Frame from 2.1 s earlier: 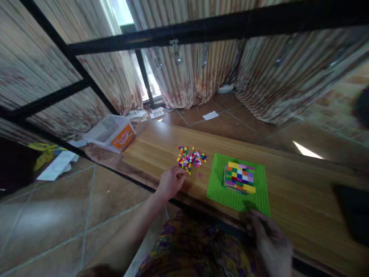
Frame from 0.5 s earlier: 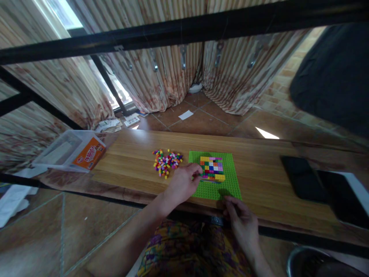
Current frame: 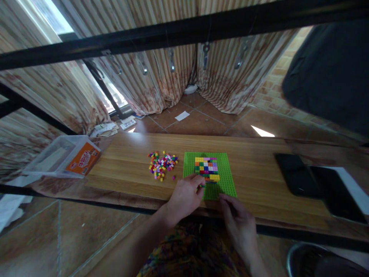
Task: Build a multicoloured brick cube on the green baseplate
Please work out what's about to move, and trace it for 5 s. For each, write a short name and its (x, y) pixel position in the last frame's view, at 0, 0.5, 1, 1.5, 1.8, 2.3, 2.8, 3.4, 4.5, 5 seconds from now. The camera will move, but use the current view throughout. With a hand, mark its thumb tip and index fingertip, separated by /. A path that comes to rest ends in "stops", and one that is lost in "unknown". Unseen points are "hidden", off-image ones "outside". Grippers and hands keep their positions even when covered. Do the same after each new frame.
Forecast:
small green brick: (201, 185) (206, 180) (206, 179) stops
left hand: (200, 188)/(204, 189) (206, 182)/(208, 183) (209, 179)/(208, 183) (210, 180)/(209, 181) (194, 183)/(198, 175) (154, 184)/(157, 180) (163, 182)/(163, 182) (190, 181)/(194, 182) (154, 177)/(158, 176) (159, 177)/(161, 178)
right hand: (222, 201)/(219, 197) (218, 190)/(215, 188) (224, 188)/(221, 184) (219, 180)/(215, 174) (220, 181)/(218, 174) (238, 186)/(238, 181) (237, 187)/(236, 182) (235, 186)/(232, 182) stops

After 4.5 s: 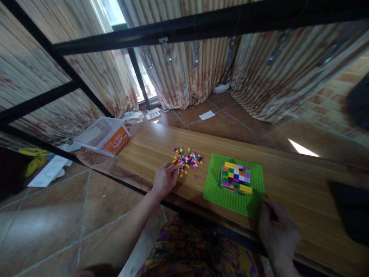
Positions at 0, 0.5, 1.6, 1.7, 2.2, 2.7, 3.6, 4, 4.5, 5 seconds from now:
small dark brick: hidden hidden (191, 167) (195, 171) (236, 187) hidden hidden hidden hidden hidden
left hand: (177, 171)/(181, 170) (181, 172)/(183, 173) (190, 171)/(192, 172) (197, 172)/(200, 172) (233, 186)/(238, 190) (233, 186)/(239, 184) (234, 187)/(234, 191) (203, 182)/(207, 179) (185, 178)/(187, 177) (185, 175)/(186, 177)

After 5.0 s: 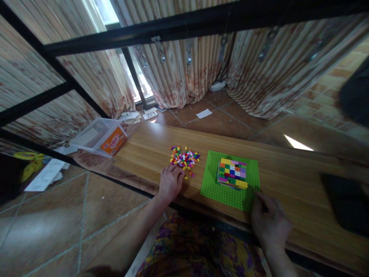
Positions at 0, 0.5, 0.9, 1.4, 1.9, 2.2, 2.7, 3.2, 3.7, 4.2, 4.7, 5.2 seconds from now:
left hand: (182, 173)/(184, 175) (221, 183)/(225, 184) (228, 181)/(229, 184) (228, 181)/(227, 185) (229, 182)/(227, 184) (229, 181)/(227, 184) (227, 178)/(224, 182) (235, 178)/(231, 183) (237, 183)/(234, 186) (228, 177)/(230, 171) (229, 179)/(227, 178) (202, 180)/(206, 168)
right hand: (258, 198)/(255, 193) (258, 197)/(253, 192) (257, 197)/(253, 192) (257, 197)/(252, 192) (257, 197)/(253, 192) (257, 197)/(251, 192) (257, 197)/(251, 191) (257, 198)/(251, 191) (256, 198)/(251, 191) (256, 198)/(251, 192) (255, 197)/(251, 192) (250, 191)/(251, 183)

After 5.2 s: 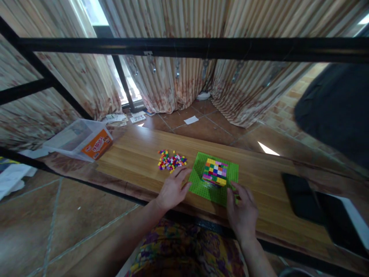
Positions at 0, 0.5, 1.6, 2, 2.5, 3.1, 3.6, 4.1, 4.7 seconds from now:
small dark purple brick: hidden hidden hidden hidden (181, 162) (183, 162) (204, 167) (222, 164) (219, 164)
left hand: (189, 182)/(192, 171) (168, 182)/(172, 177) (151, 151)/(153, 150) stops
right hand: (229, 190)/(230, 184) (213, 182)/(212, 173) (195, 170)/(192, 168) (183, 161)/(179, 160) (183, 163)/(179, 161) (184, 162)/(185, 160) (206, 167)/(206, 166) (223, 165)/(223, 165) (220, 164)/(221, 163)

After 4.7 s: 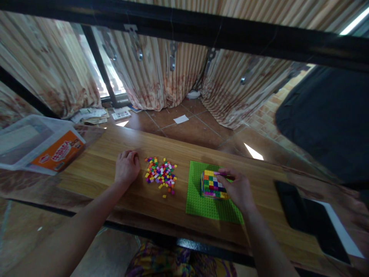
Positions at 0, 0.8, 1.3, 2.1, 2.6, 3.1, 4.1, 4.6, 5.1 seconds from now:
small purple brick: hidden hidden hidden (173, 178) (192, 179) (216, 176) hidden hidden hidden
right hand: (217, 175)/(217, 173) (234, 176)/(235, 172) (179, 194)/(175, 193) (175, 179)/(171, 179) (194, 180)/(190, 178) (219, 176)/(214, 177) (216, 177)/(214, 172) (217, 179)/(213, 173) (223, 178)/(221, 171)

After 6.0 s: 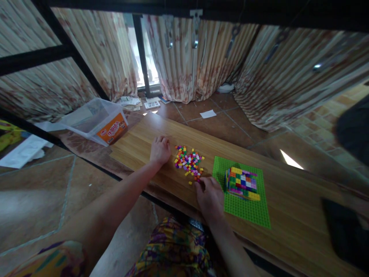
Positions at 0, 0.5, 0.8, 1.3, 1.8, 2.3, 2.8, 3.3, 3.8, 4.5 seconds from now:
green baseplate with multicoloured brick cube: (241, 189) (241, 189) (241, 189) (241, 189) (241, 189) (241, 189) (247, 189) (248, 184) (251, 181) (244, 191)
small pink brick: (197, 181) (217, 184) (254, 180) (245, 173) (245, 172) hidden hidden hidden hidden hidden
right hand: (199, 181)/(198, 181) (219, 191)/(214, 184) (256, 182)/(252, 178) (250, 173)/(245, 173) (246, 174)/(244, 173) (251, 173)/(247, 172) (224, 206)/(260, 200) (266, 207)/(269, 188) (269, 178)/(270, 166) (264, 172)/(263, 163)

